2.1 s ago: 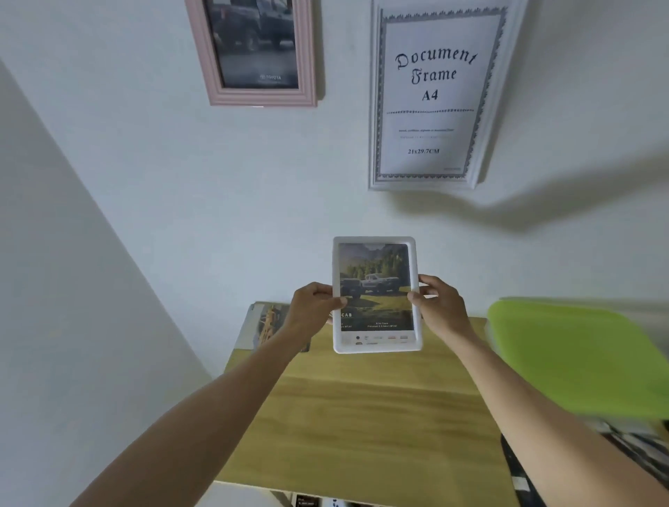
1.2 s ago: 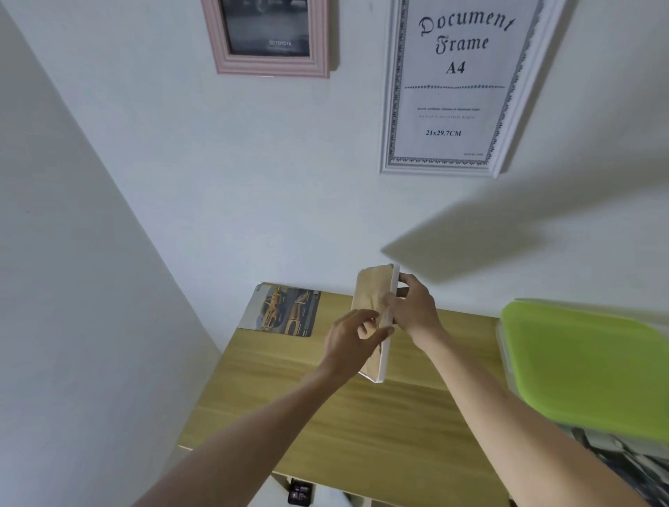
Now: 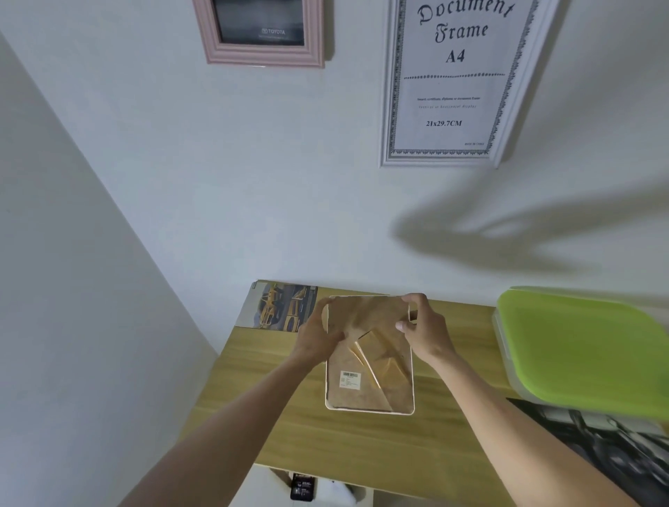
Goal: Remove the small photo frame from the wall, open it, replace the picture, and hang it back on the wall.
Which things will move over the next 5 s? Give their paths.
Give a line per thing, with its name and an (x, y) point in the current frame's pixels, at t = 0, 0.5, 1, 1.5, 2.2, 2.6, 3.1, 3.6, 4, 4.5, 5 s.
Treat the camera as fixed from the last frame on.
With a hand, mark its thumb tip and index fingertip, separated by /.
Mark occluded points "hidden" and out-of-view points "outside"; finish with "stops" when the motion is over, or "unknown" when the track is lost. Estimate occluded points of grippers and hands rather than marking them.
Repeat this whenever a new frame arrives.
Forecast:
small white photo frame: (370, 354) (359, 361) (360, 371) (355, 381) stops
brown frame backing board: (369, 353) (358, 357) (360, 370) (356, 379) (399, 359) (446, 362) (447, 355) stops
left hand: (343, 335)/(336, 299) (334, 335)/(323, 333) (330, 360)/(331, 352) (327, 363)/(329, 354) (378, 365)/(371, 326) (429, 367)/(421, 343) (427, 371)/(419, 362) (401, 354)/(398, 336) (343, 381)/(326, 368) (335, 383)/(326, 381) (331, 368)/(318, 359)
right hand: (403, 324)/(405, 302) (386, 338)/(388, 338) (394, 363)/(394, 350) (389, 373)/(390, 360) (425, 364)/(436, 345) (453, 384)/(471, 361) (471, 381)/(472, 370) (443, 369)/(447, 358) (384, 389)/(388, 385) (376, 386)/(386, 382) (380, 381)/(382, 376)

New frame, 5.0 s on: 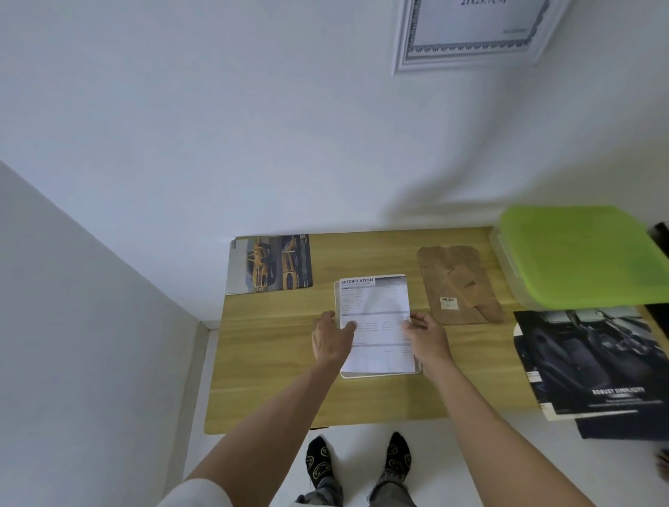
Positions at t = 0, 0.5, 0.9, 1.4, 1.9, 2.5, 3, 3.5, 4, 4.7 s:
silver truck picture with specification table on the back: (376, 324) (409, 321) (471, 341) (541, 361) (536, 359) (545, 350) stops
left hand: (352, 322)/(333, 313) (384, 330)/(379, 317) (454, 352)/(449, 339) (536, 377)/(530, 361) (533, 372)/(525, 363) (507, 344)/(491, 326) (366, 294)/(352, 281) (273, 283)/(265, 269) (268, 289)/(265, 281) (275, 288)/(268, 292)
right hand: (404, 323)/(405, 318) (437, 342)/(440, 318) (508, 362)/(507, 337) (593, 382)/(584, 357) (582, 372)/(584, 344) (533, 337)/(533, 317) (401, 294)/(401, 276) (301, 285)/(303, 265) (296, 280)/(292, 273) (295, 301)/(290, 287)

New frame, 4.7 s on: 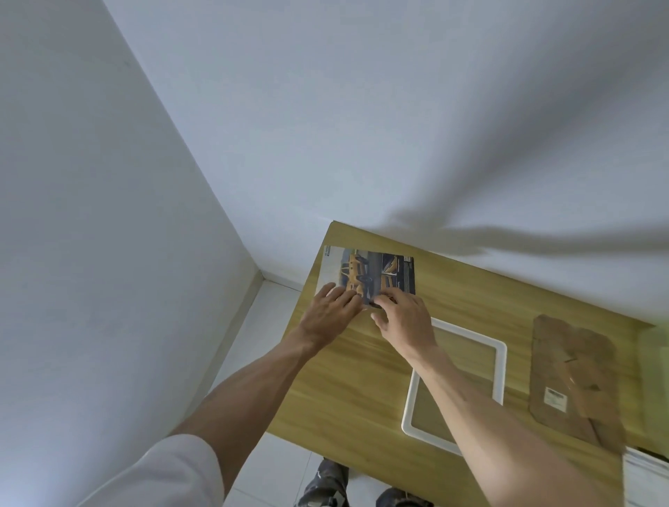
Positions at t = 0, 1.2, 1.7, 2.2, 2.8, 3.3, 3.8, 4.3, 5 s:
brown frame backing board: (576, 382) (576, 382) (576, 382) (576, 382) (576, 382) (576, 382) (576, 382) (571, 385) (462, 380)
yellow truck picture with safety page on the back: (366, 278) (489, 338) (461, 391) (453, 391) (449, 390) (452, 392) (453, 386) stops
left hand: (363, 304)/(353, 303) (459, 357)/(455, 328) (432, 396)/(438, 353) (435, 390)/(426, 354) (425, 382)/(418, 350) (430, 381)/(419, 346) (552, 403)/(535, 365) (548, 396)/(538, 375) (432, 395)/(427, 373)
right hand: (377, 323)/(377, 307) (530, 365)/(550, 336) (502, 425)/(512, 387) (486, 423)/(498, 392) (481, 420)/(498, 386) (490, 421)/(507, 384) (605, 421)/(623, 401) (610, 427)/(614, 414) (495, 432)/(512, 408)

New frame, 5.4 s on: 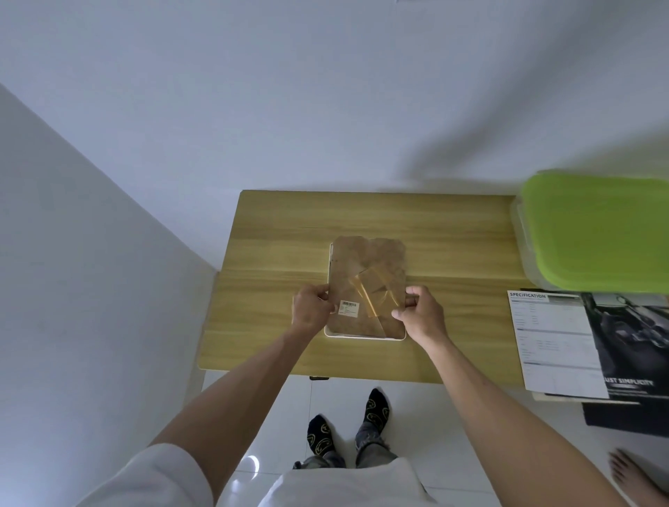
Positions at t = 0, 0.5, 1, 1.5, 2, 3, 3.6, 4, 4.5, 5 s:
small white photo frame: (366, 291) (366, 291) (366, 291) (366, 291) (366, 291) (358, 230) (375, 195) (457, 75) outside outside
brown frame backing board: (367, 287) (365, 291) (366, 292) (364, 292) (364, 291) (358, 230) hidden hidden hidden hidden
yellow truck picture with safety page on the back: hidden hidden hidden hidden hidden hidden (369, 172) (456, 76) outside outside
left hand: (330, 308)/(339, 294) (334, 314)/(327, 312) (337, 321)/(331, 277) (341, 322)/(337, 257) (339, 321)/(334, 257) (330, 231)/(328, 214) (390, 200)/(384, 170) (396, 31)/outside outside unknown
right hand: (395, 315)/(407, 292) (392, 318)/(404, 295) (389, 320)/(389, 278) (391, 322)/(372, 257) (390, 323)/(378, 262) (384, 214)/(406, 199) (404, 130)/(406, 124) outside outside unknown

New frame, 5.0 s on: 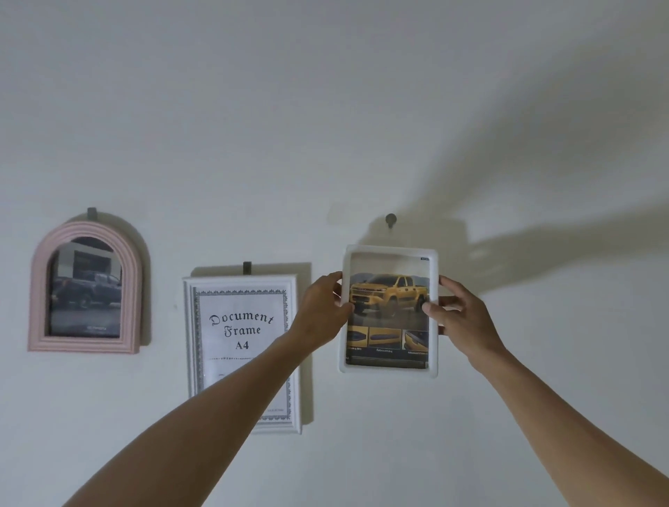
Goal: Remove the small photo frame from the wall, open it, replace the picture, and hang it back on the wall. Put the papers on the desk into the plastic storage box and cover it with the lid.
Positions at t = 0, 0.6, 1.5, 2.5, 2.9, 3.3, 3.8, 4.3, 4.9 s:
small white photo frame: (390, 310) (390, 284) (390, 282) (389, 278) (389, 278) hidden hidden hidden hidden
yellow truck picture with safety page on the back: (389, 310) (389, 284) (390, 282) (389, 278) (389, 278) hidden hidden hidden hidden
left hand: (350, 302)/(353, 279) (357, 279)/(352, 262) (358, 284)/(343, 243) outside outside outside outside outside outside
right hand: (425, 305)/(431, 277) (424, 275)/(432, 245) (423, 277)/(434, 261) outside/(481, 501) outside outside outside outside outside

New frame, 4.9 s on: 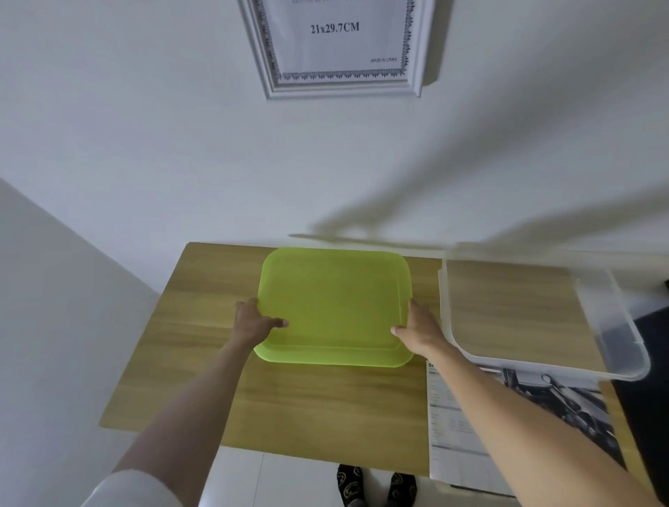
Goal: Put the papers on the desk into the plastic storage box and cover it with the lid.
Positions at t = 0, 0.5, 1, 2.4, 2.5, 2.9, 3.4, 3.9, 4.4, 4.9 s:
silver truck picture with specification table on the back: (460, 434) (460, 434) (460, 434) (480, 431) (484, 435) (486, 450) (513, 390) (517, 289) (495, 316) (500, 318)
stack of black car brochures: (554, 413) (554, 413) (554, 413) (563, 454) (568, 457) (578, 475) (608, 408) (587, 295) (554, 319) (557, 321)
left hand: (288, 327)/(265, 314) (289, 325)/(263, 306) (361, 328)/(350, 324) (463, 428)/(449, 415) (457, 435)/(457, 418) (465, 463)/(461, 440) (490, 397)/(478, 370) (492, 294)/(489, 275) (473, 312)/(466, 296) (476, 311)/(466, 294)
right hand: (394, 327)/(412, 302) (392, 326)/(407, 307) (466, 324)/(462, 317) (608, 462)/(629, 435) (613, 462)/(627, 434) (636, 482)/(630, 446) outside (651, 303)/(659, 279) (604, 320)/(610, 312) (603, 319)/(603, 319)

